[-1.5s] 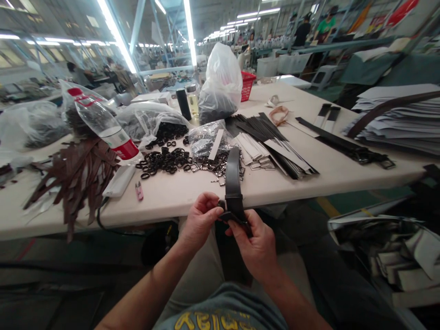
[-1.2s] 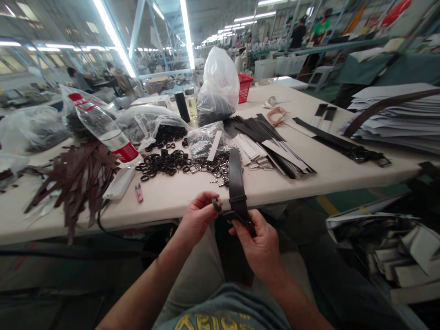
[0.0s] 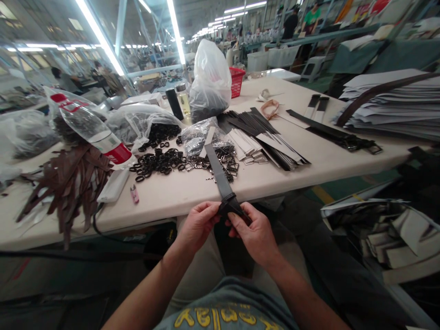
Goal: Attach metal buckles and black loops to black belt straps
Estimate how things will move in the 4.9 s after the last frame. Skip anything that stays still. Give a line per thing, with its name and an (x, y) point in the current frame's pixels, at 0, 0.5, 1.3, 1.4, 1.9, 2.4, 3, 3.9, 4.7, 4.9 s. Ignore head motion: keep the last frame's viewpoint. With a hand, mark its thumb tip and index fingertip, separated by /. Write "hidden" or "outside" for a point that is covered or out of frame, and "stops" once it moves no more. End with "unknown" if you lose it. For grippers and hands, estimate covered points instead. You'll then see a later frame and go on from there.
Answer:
black belt strap with buckle: (225, 188) (224, 189) (220, 189) (220, 189) (223, 188) (221, 188) (205, 191) (222, 199) (220, 192) (216, 193)
small black loop: (221, 210) (223, 210) (228, 214) (229, 214) (228, 213) (228, 209) (224, 212) (233, 218) (228, 210) (228, 213)
left hand: (218, 205)/(219, 210) (221, 213)/(216, 216) (225, 219)/(225, 211) (227, 220)/(227, 213) (226, 219)/(224, 203) (227, 212)/(226, 198) (220, 209)/(228, 205) (226, 218)/(236, 203) (224, 203)/(231, 201) (230, 210)/(234, 207)
right hand: (229, 213)/(232, 220) (229, 213)/(232, 220) (227, 219)/(227, 221) (227, 222)/(224, 221) (230, 215)/(224, 215) (229, 215)/(226, 220) (223, 218)/(220, 216) (237, 212)/(229, 214) (233, 207)/(229, 195) (232, 211)/(226, 197)

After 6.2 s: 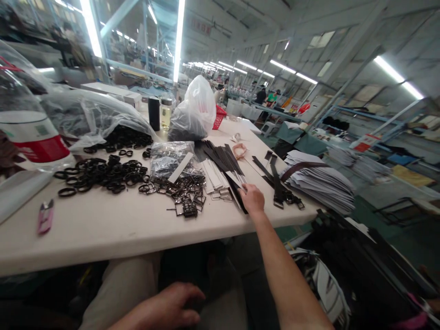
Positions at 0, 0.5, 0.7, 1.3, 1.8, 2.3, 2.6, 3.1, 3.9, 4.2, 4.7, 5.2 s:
black belt strap: (237, 183) (234, 200) (214, 256) (187, 273) (175, 271) (165, 275) (165, 272) (160, 282) (193, 256) (190, 256) (181, 257) (174, 264)
small black loop: hidden hidden hidden hidden hidden hidden hidden hidden hidden (141, 188) (157, 241) (158, 252)
left hand: (192, 324)/(206, 305) (208, 289)/(214, 265) (196, 231)/(210, 229) (140, 236)/(139, 219) (141, 265)/(142, 248) (158, 280)/(155, 247) (159, 281)/(157, 248) (159, 288)/(165, 281) (139, 193)/(143, 191) (145, 191)/(145, 193) (153, 251)/(152, 242) (158, 257)/(158, 244)
right hand: (241, 188)/(241, 186) (244, 215)/(239, 213) (234, 283)/(226, 277) (240, 311)/(230, 297) (212, 286)/(208, 263) (162, 295)/(170, 264) (167, 287)/(167, 268) (163, 284)/(163, 288) (189, 257)/(187, 252) (188, 260)/(185, 253) (174, 264)/(169, 267) (166, 267)/(161, 270)

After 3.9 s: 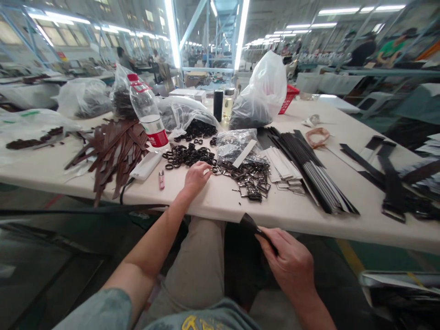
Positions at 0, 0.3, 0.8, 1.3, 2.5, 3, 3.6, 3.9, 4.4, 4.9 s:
black belt strap: (263, 235) (260, 234) (255, 229) (252, 231) (242, 234) (243, 229) (253, 236) (246, 235) (243, 235) (248, 229)
small black loop: hidden (212, 170) (236, 209) (240, 216) (238, 229) hidden hidden hidden hidden hidden
metal buckle: hidden hidden hidden hidden hidden hidden (223, 192) (208, 193) (209, 189) (230, 215)
left hand: (211, 173)/(214, 172) (215, 173)/(215, 174) (234, 215)/(232, 208) (239, 220)/(241, 210) (240, 228)/(241, 224) (238, 200)/(240, 203) (223, 213)/(223, 197) (207, 201)/(210, 190) (209, 198)/(210, 190) (234, 212)/(233, 210)
right hand: (260, 234)/(256, 229) (258, 235)/(254, 230) (250, 231)/(244, 234) (244, 232)/(238, 233) (235, 237)/(233, 225) (242, 233)/(239, 236) (250, 239)/(246, 239) (244, 237)/(241, 238) (241, 237)/(239, 239) (246, 231)/(243, 228)

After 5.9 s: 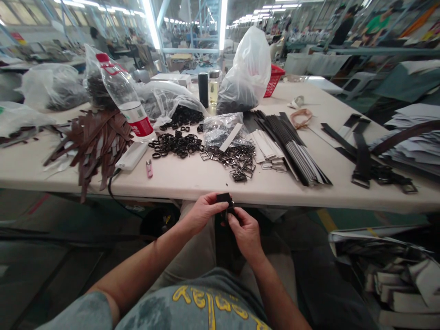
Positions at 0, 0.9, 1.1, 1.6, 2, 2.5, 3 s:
metal buckle: (229, 205) (222, 198) (226, 204) (229, 206) stops
right hand: (227, 214)/(223, 213) (222, 218)/(221, 220) (223, 215)/(221, 217) (225, 214)/(223, 219) (224, 216)/(223, 221) (226, 214)/(224, 219) (227, 211)/(227, 223)

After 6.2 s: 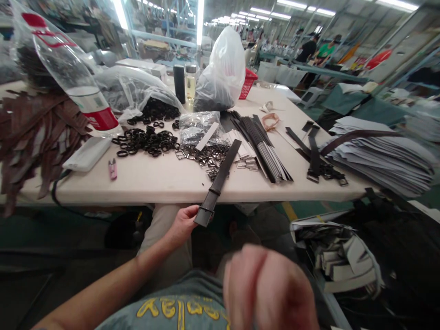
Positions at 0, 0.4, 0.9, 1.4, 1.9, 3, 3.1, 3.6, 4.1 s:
black belt strap: (219, 182) (226, 182) (229, 173) (241, 177) (230, 179) (221, 182) (221, 181) (221, 183) (228, 183)
small black loop: (214, 192) (222, 196) (225, 190) (239, 189) (229, 193) (219, 192) (220, 193) (219, 193) (225, 195)
metal buckle: (202, 220) (218, 219) (221, 211) (232, 212) (226, 217) hidden hidden hidden hidden
small black loop: hidden hidden hidden hidden hidden (219, 201) (220, 202) (219, 211) (222, 209)
left hand: (209, 217)/(209, 216) (221, 219)/(221, 219) (227, 218)/(225, 219) (183, 163)/(184, 167) (170, 149)/(168, 150) (215, 205)/(214, 199) (216, 208)/(216, 199) (219, 217)/(221, 214) (219, 214)/(216, 208)
right hand: (236, 257)/(236, 257) (214, 221)/(213, 209) (223, 206)/(214, 205) (231, 202)/(228, 201) (223, 207)/(224, 207) (215, 209)/(214, 212) (215, 209)/(214, 212) (214, 220)/(214, 217) (221, 213)/(216, 212)

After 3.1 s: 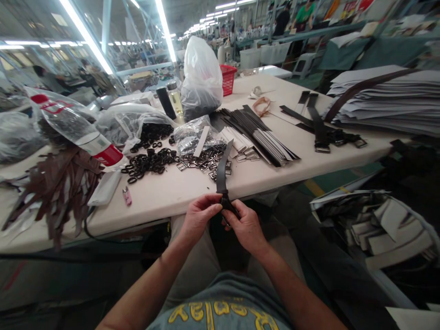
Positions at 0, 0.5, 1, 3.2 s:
black belt strap: (221, 181) (222, 182) (229, 180) (211, 185)
small black loop: (224, 201) (228, 209) (229, 207) hidden
left hand: (221, 207)/(220, 199) (229, 215)/(230, 212) (227, 212)/(224, 207) (227, 211)/(228, 196)
right hand: (222, 209)/(223, 212) (225, 219)/(224, 217) (228, 210)/(225, 211) (232, 204)/(230, 197)

